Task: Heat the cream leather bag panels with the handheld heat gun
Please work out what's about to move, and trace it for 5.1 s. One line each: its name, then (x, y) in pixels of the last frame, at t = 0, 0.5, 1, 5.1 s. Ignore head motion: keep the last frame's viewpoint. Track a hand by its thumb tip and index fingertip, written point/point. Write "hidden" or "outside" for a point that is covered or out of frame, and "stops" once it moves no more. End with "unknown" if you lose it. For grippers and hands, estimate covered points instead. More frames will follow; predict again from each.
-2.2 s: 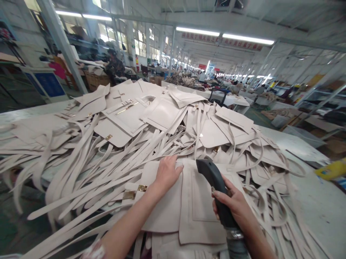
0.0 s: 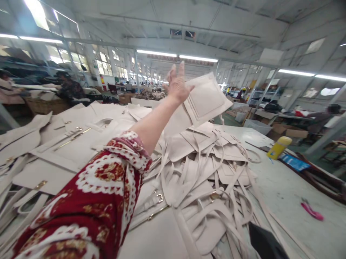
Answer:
cream leather bag panel: (197, 104) (192, 127) stops
cream leather bag panel: (159, 234) (159, 234) (159, 234) outside
left hand: (192, 93)/(187, 79) (154, 233)/(164, 218) (149, 241)/(157, 224) outside

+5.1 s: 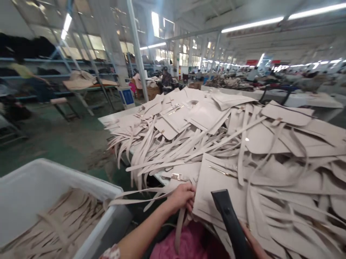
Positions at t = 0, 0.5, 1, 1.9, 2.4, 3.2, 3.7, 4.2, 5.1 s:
black heat gun with hose: hidden hidden (213, 224) hidden hidden (257, 209) (259, 195) (248, 203) (260, 173)
cream leather bag panel: (224, 193) (228, 190) (227, 190) (235, 194) (232, 183) (224, 190) (222, 194) (218, 191) (218, 192)
left hand: (197, 197)/(198, 196) (203, 200)/(205, 204) (202, 196)/(203, 203) (224, 205)/(228, 205) (209, 146)/(209, 143) (195, 177)/(188, 161) (190, 179)/(182, 163) (191, 179)/(183, 163) (190, 181)/(182, 168)

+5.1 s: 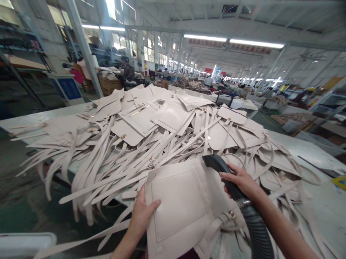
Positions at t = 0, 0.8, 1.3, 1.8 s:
black heat gun with hose: (223, 173) (204, 171) (171, 195) (172, 198)
cream leather bag panel: (189, 201) (191, 202) (199, 197) (201, 197)
left hand: (159, 198)/(150, 182) (150, 175)/(153, 177) (148, 177)/(151, 178) (150, 175)/(153, 173)
right hand: (221, 174)/(220, 166) (200, 172)/(201, 160) (176, 216)/(172, 184) (176, 216)/(174, 184)

